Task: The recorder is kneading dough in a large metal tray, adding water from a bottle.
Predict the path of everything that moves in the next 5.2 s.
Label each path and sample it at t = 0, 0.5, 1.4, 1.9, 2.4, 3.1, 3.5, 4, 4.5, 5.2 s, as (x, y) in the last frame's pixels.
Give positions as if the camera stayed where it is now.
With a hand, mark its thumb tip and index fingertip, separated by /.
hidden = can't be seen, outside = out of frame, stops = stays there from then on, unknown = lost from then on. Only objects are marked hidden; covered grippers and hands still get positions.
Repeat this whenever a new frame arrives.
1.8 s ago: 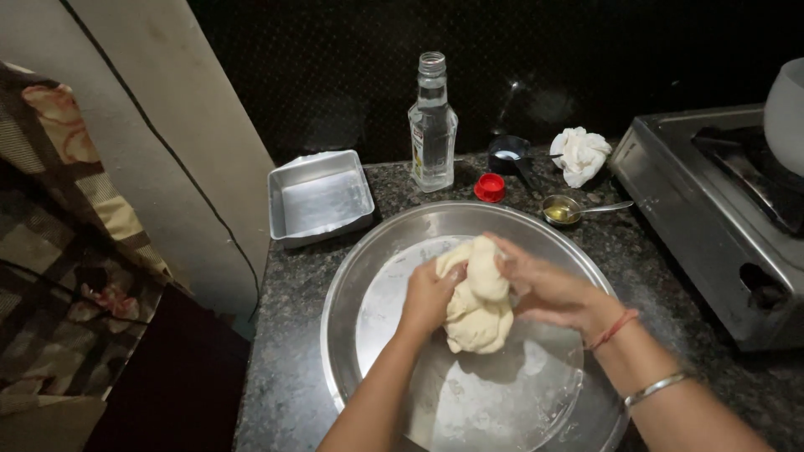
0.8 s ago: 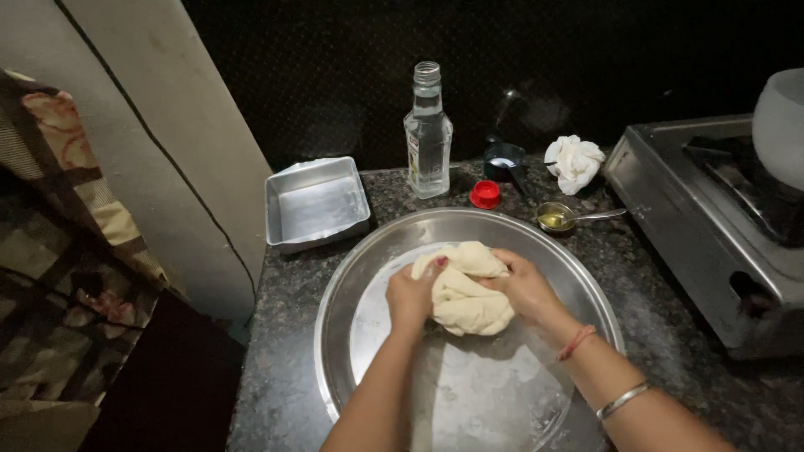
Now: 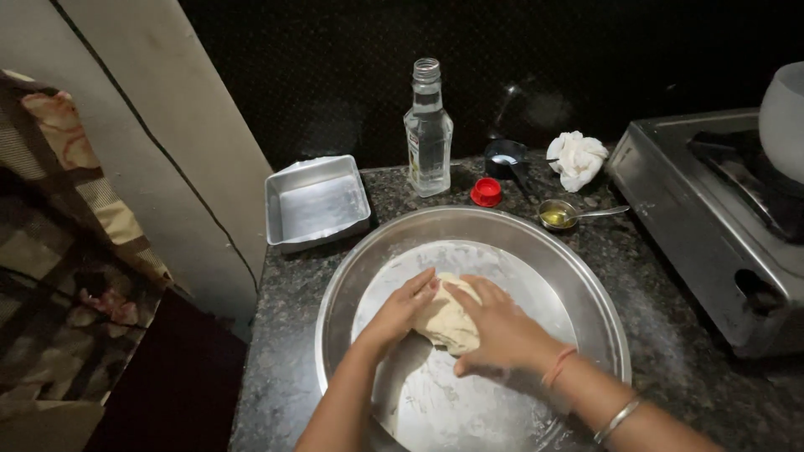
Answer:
pale lump of dough: (450, 314) (450, 302) (452, 318) (464, 307) (453, 320) (457, 307) (461, 287) (448, 296) (449, 304) (482, 253)
left hand: (435, 284)/(434, 273) (380, 250)/(414, 253) (447, 330)/(429, 263) (478, 348)/(438, 285) (478, 363)/(423, 281) (477, 354)/(426, 288) (479, 365)/(426, 297) (472, 351)/(429, 295) (482, 365)/(425, 296) (428, 268)/(466, 240)
right hand: (459, 374)/(448, 283) (451, 343)/(467, 288) (426, 295)/(440, 298) (446, 229)/(457, 242) (458, 347)/(458, 316) (455, 273)/(452, 267) (457, 251)/(455, 249) (454, 327)/(444, 294) (444, 320)/(454, 280) (501, 237)/(477, 222)

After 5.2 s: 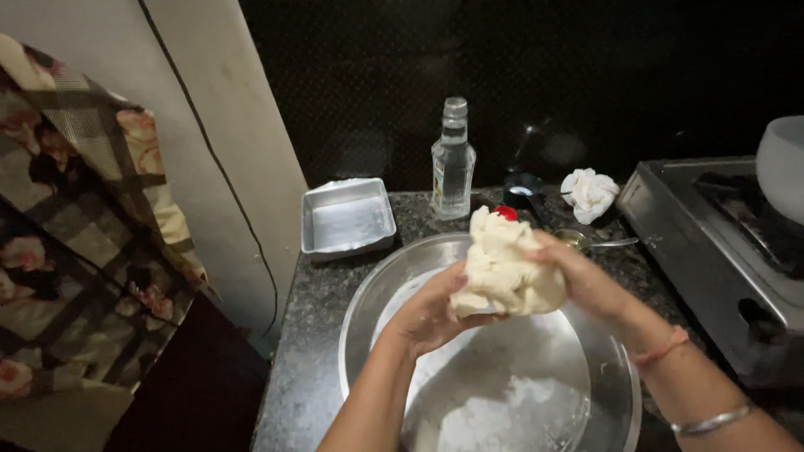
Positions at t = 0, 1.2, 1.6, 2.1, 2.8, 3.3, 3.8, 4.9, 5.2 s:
pale lump of dough: (509, 266) (493, 266) (475, 307) (491, 316) (478, 302) (468, 307) (483, 306) (478, 302) (474, 278)
left hand: (462, 274)/(495, 254) (446, 259)/(426, 291) (428, 260)/(470, 273) (464, 261)/(453, 280) (431, 295)/(434, 269) (479, 316)/(449, 276) (459, 264)/(454, 285) (497, 330)/(450, 275) (482, 295)/(443, 257)
right hand: (527, 253)/(504, 241) (584, 246)/(555, 193) (456, 301)/(481, 236) (497, 287)/(486, 268) (514, 300)/(501, 295) (481, 316)/(462, 285) (481, 287)/(475, 281) (478, 294)/(487, 278) (478, 262)/(485, 255)

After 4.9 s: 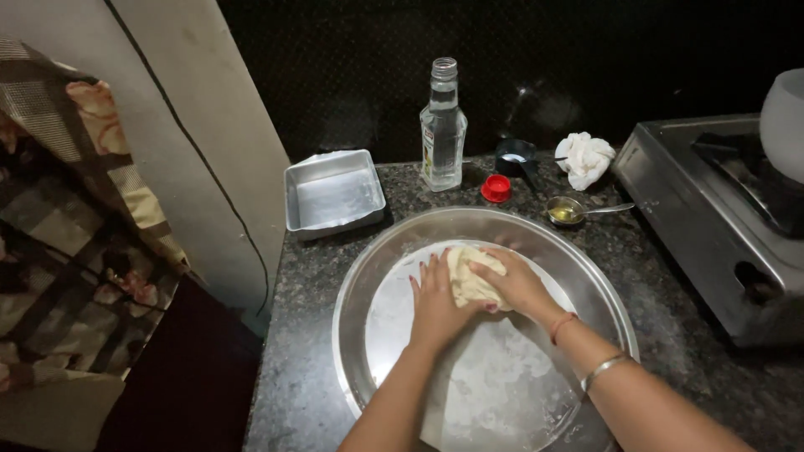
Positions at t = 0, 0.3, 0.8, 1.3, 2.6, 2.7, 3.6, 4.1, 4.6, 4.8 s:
pale lump of dough: (475, 277) (470, 252) (472, 247) (482, 252) (475, 246) (478, 242) (474, 241) (487, 280) (469, 248) (466, 245)
left hand: (495, 306)/(445, 250) (479, 270)/(437, 232) (485, 270)/(432, 225) (504, 300)/(445, 232) (505, 296)/(450, 242) (498, 284)/(448, 238) (492, 307)/(461, 253) (516, 305)/(442, 249) (500, 301)/(445, 248) (500, 296)/(443, 242)
right hand: (475, 269)/(484, 252) (474, 235)/(481, 227) (482, 221)/(480, 227) (476, 243)/(477, 225) (457, 215)/(476, 219) (467, 254)/(477, 243) (472, 214)/(480, 213) (497, 279)/(529, 281) (465, 234)/(470, 223) (464, 213)/(472, 207)

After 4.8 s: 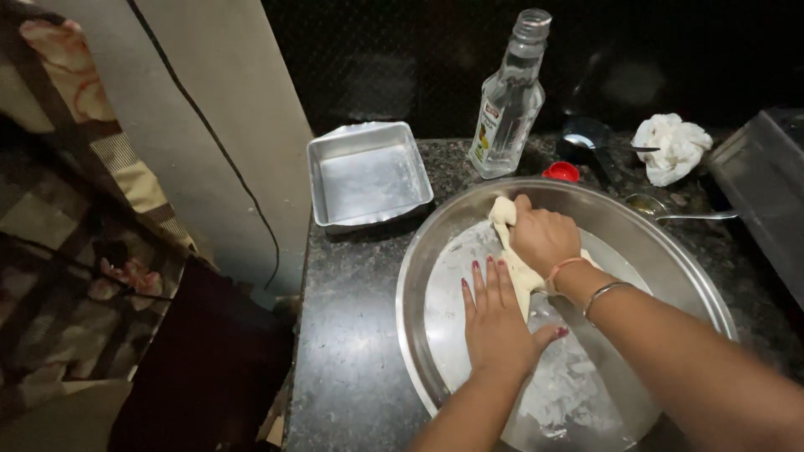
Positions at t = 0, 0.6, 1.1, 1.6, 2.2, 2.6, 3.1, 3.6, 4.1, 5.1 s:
pale lump of dough: (520, 261) (542, 310) (529, 257) (539, 301) (526, 265) (536, 297) (531, 299) (534, 286) (540, 306) (564, 291)
left hand: (564, 329)/(495, 258) (552, 338)/(491, 267) (567, 338)/(499, 263) (559, 342)/(495, 267) (570, 343)/(495, 260) (578, 332)/(499, 267) (559, 312)/(498, 262) (567, 345)/(497, 268) (560, 329)/(480, 244) (502, 273)/(496, 254)
right hand: (517, 221)/(526, 213) (543, 324)/(551, 269) (533, 247)/(539, 231) (546, 320)/(568, 283) (517, 226)/(524, 218) (543, 302)/(552, 288) (541, 295)/(530, 262) (537, 247)/(538, 236) (529, 290)/(546, 266) (549, 349)/(560, 289)

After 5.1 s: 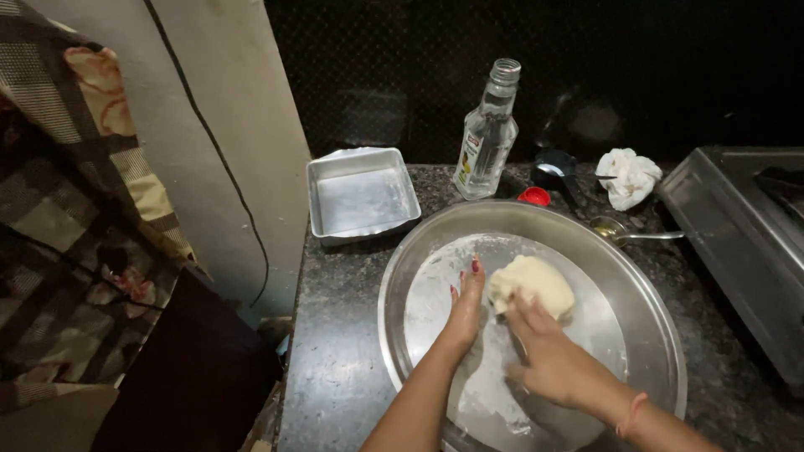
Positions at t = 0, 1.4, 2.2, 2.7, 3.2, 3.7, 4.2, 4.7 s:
pale lump of dough: (531, 288) (519, 290) (507, 307) (532, 312) (531, 302) (534, 309) (519, 299) (526, 300)
left hand: (477, 271)/(474, 258) (552, 341)/(495, 285) (540, 365)/(484, 274) (535, 360)/(480, 271) (532, 379)/(487, 276) (564, 345)/(491, 263) (513, 301)/(491, 261) (538, 363)/(510, 304)
right hand: (518, 339)/(528, 286) (508, 234)/(527, 251) (514, 334)/(507, 285) (545, 288)/(545, 288) (524, 275)/(534, 251) (506, 269)/(510, 273) (514, 293)/(520, 284) (497, 222)/(515, 246)

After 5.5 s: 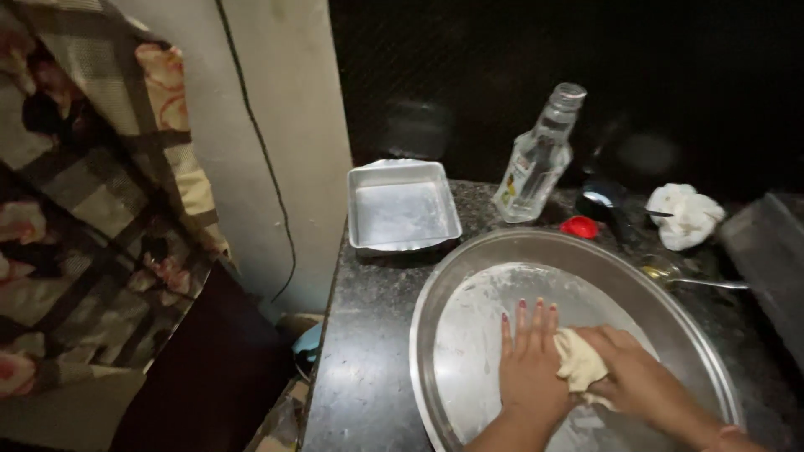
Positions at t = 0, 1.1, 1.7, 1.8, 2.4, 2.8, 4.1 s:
pale lump of dough: (579, 362) (573, 345) (572, 325) (561, 331) (565, 329) (563, 321) (560, 330)
left hand: (593, 392)/(542, 303) (591, 401)/(543, 304) (600, 399)/(546, 312) (599, 400)/(538, 320) (586, 393)/(536, 305) (587, 392)/(537, 305) (594, 417)/(534, 308)
right hand: (586, 391)/(571, 325) (582, 354)/(586, 316) (573, 292)/(581, 280) (575, 345)/(580, 307) (563, 303)/(568, 277) (553, 293)/(558, 267) (568, 332)/(567, 291)

